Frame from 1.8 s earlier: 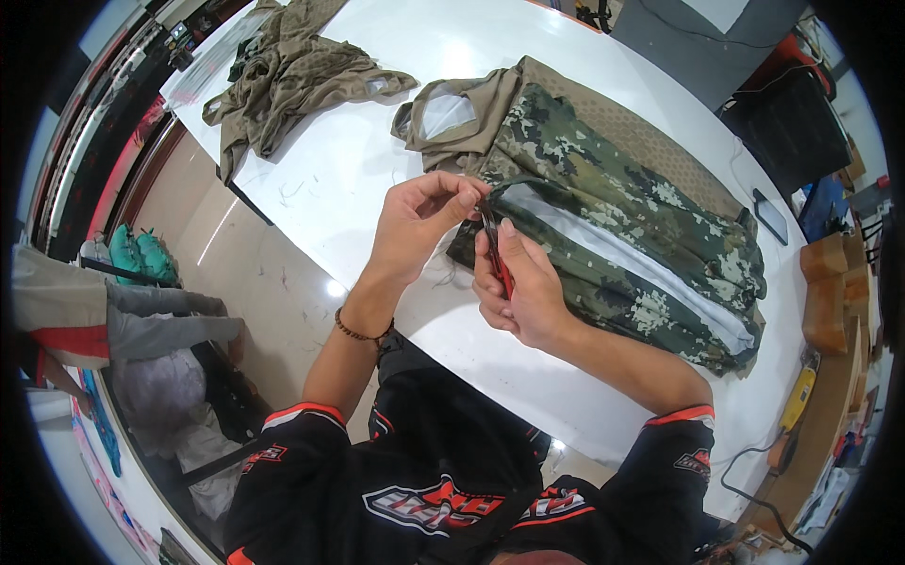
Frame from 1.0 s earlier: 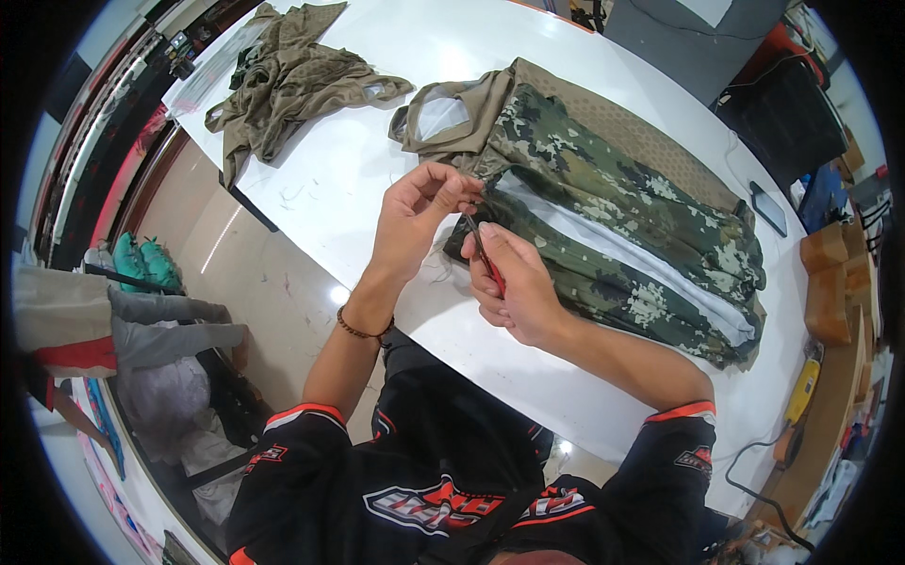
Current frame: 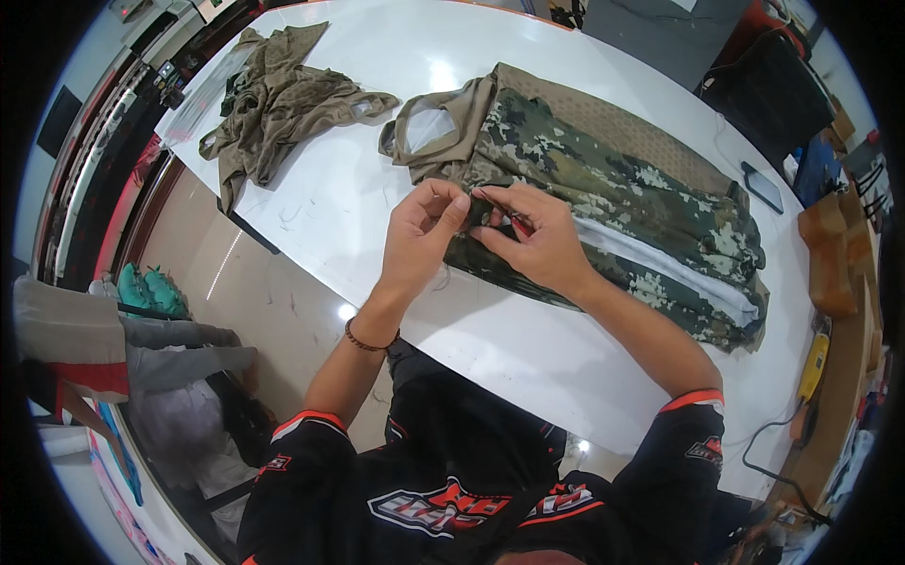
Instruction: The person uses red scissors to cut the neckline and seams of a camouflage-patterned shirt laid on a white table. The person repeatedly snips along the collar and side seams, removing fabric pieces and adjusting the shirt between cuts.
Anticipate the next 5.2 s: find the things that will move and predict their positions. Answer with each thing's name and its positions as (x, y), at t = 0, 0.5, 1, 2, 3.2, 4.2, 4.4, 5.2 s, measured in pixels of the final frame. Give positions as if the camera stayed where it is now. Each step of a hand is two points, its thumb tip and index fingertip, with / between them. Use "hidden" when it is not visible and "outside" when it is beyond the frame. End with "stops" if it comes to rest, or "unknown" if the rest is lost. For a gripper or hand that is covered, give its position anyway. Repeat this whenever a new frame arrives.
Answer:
red thread scissors: (516, 225) (522, 215) (521, 221) (530, 198) (543, 210) (519, 247) (515, 247) (518, 230)
left hand: (471, 205)/(466, 192) (492, 230)/(490, 200) (485, 218)/(478, 188) (475, 219)/(468, 178) (472, 210)/(472, 207) (477, 227)/(474, 218) (476, 228)/(471, 219) (357, 242)/(353, 242)
right hand: (484, 233)/(482, 193) (496, 227)/(493, 185) (495, 227)/(506, 199) (496, 218)/(501, 182) (507, 200)/(502, 192) (503, 212)/(506, 245) (503, 212)/(505, 245) (513, 191)/(515, 208)

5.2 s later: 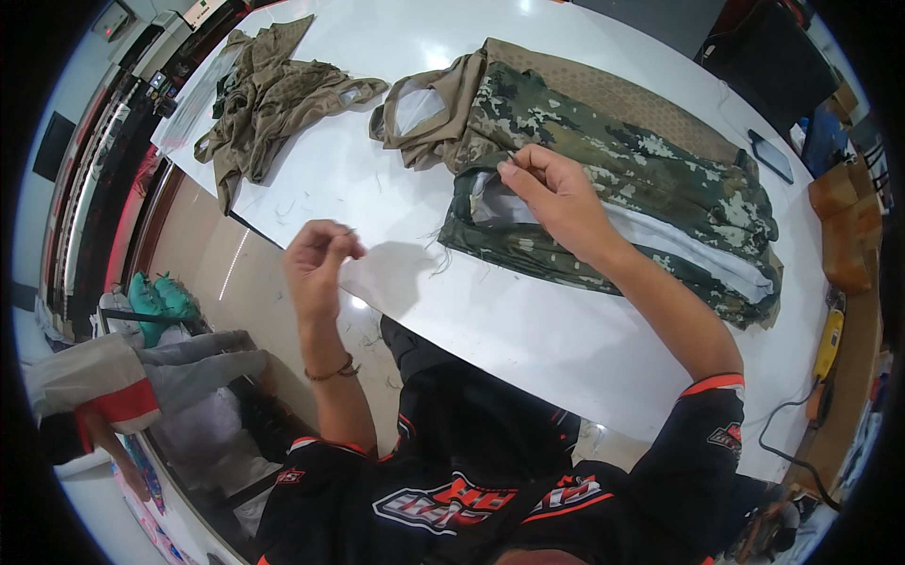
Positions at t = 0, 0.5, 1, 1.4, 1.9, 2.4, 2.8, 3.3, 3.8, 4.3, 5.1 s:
red thread scissors: (515, 208) (517, 199) (521, 212) (522, 210) (523, 209) (522, 210) (532, 206) (498, 237) (499, 241) (497, 247) (489, 207)
left hand: (351, 233)/(348, 233) (307, 218)/(286, 194) (458, 192)/(462, 179) (464, 204)/(464, 182) (479, 210)/(471, 186) (461, 198)/(458, 199) (453, 193)/(455, 200) (452, 199)/(447, 198) (458, 209)/(448, 205) stops
right hand: (505, 168)/(510, 185) (490, 194)/(494, 197) (493, 207)/(497, 197) (493, 208)/(492, 194) (492, 203)/(491, 195) (490, 207)/(490, 200) (495, 192)/(494, 195) (488, 201)/(489, 253) (490, 201)/(488, 250) (481, 210)/(489, 256) (486, 222)/(507, 214)

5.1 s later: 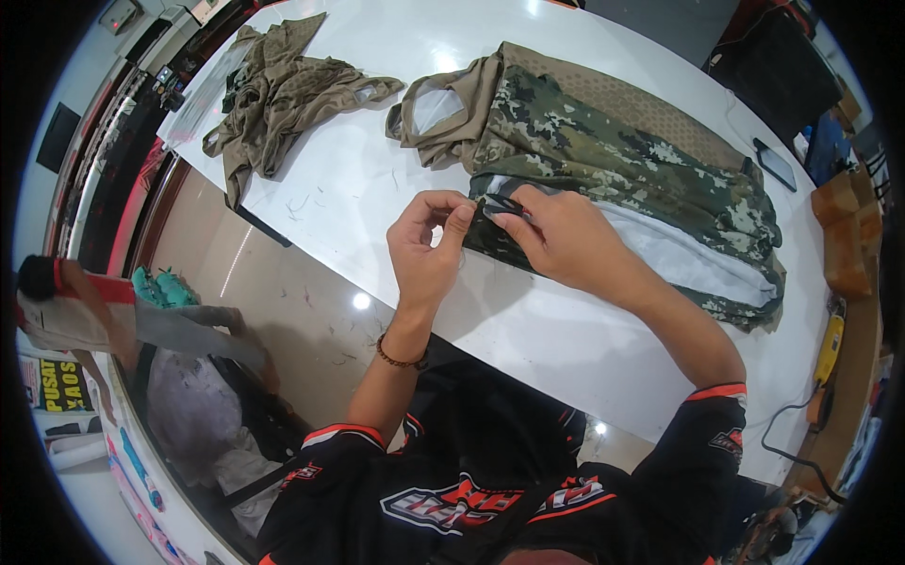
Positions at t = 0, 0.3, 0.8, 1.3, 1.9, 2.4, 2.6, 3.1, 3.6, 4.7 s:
red thread scissors: (506, 208) (537, 188) (601, 150) (823, 201) (792, 289) (787, 260) (784, 246) (579, 233) (607, 151) (526, 216)
green camouflage shirt: (629, 208) (630, 205) (627, 210) (627, 210) (638, 226) (621, 208) (621, 208) (633, 208) (626, 204) (621, 206)
left hand: (469, 206)/(464, 205) (479, 215)/(473, 213) (246, 276)/(237, 269) (435, 193)/(430, 168) (466, 178)/(477, 151) (474, 117)/(473, 103) (487, 228)/(477, 210) (494, 190)/(489, 175) (484, 197)/(496, 194) (455, 207)/(464, 190)
right hand: (503, 222)/(523, 215) (503, 217)/(524, 216) (564, 146)/(582, 143) (803, 193)/(787, 217) (776, 289)/(780, 297) (815, 221)/(806, 232) (771, 235)/(762, 252) (559, 240)/(570, 223) (580, 148)/(595, 151) (507, 224)/(505, 206)

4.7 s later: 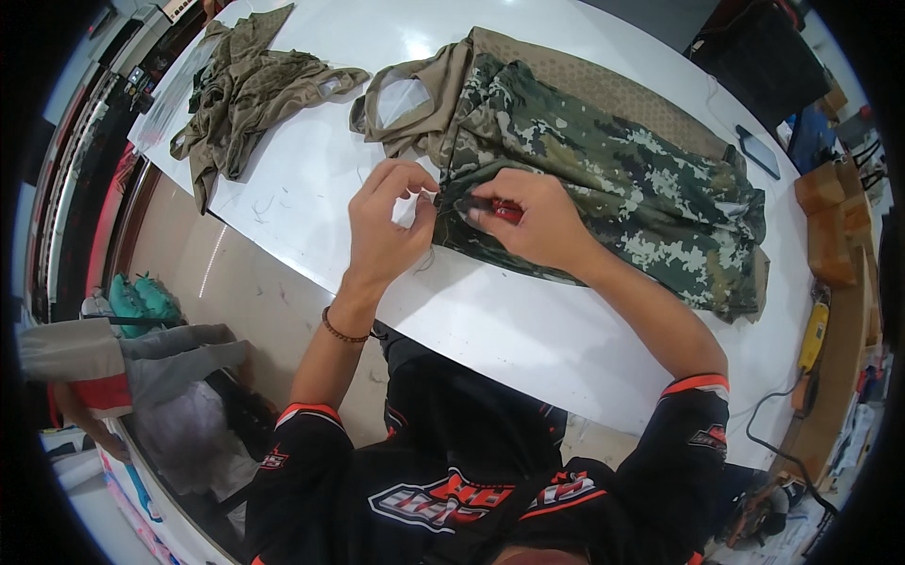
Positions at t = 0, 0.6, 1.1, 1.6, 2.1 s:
left hand: (425, 203)/(433, 185) (459, 216)/(449, 201) (444, 212)/(441, 211) (436, 203)/(435, 204) (429, 196)/(422, 183)

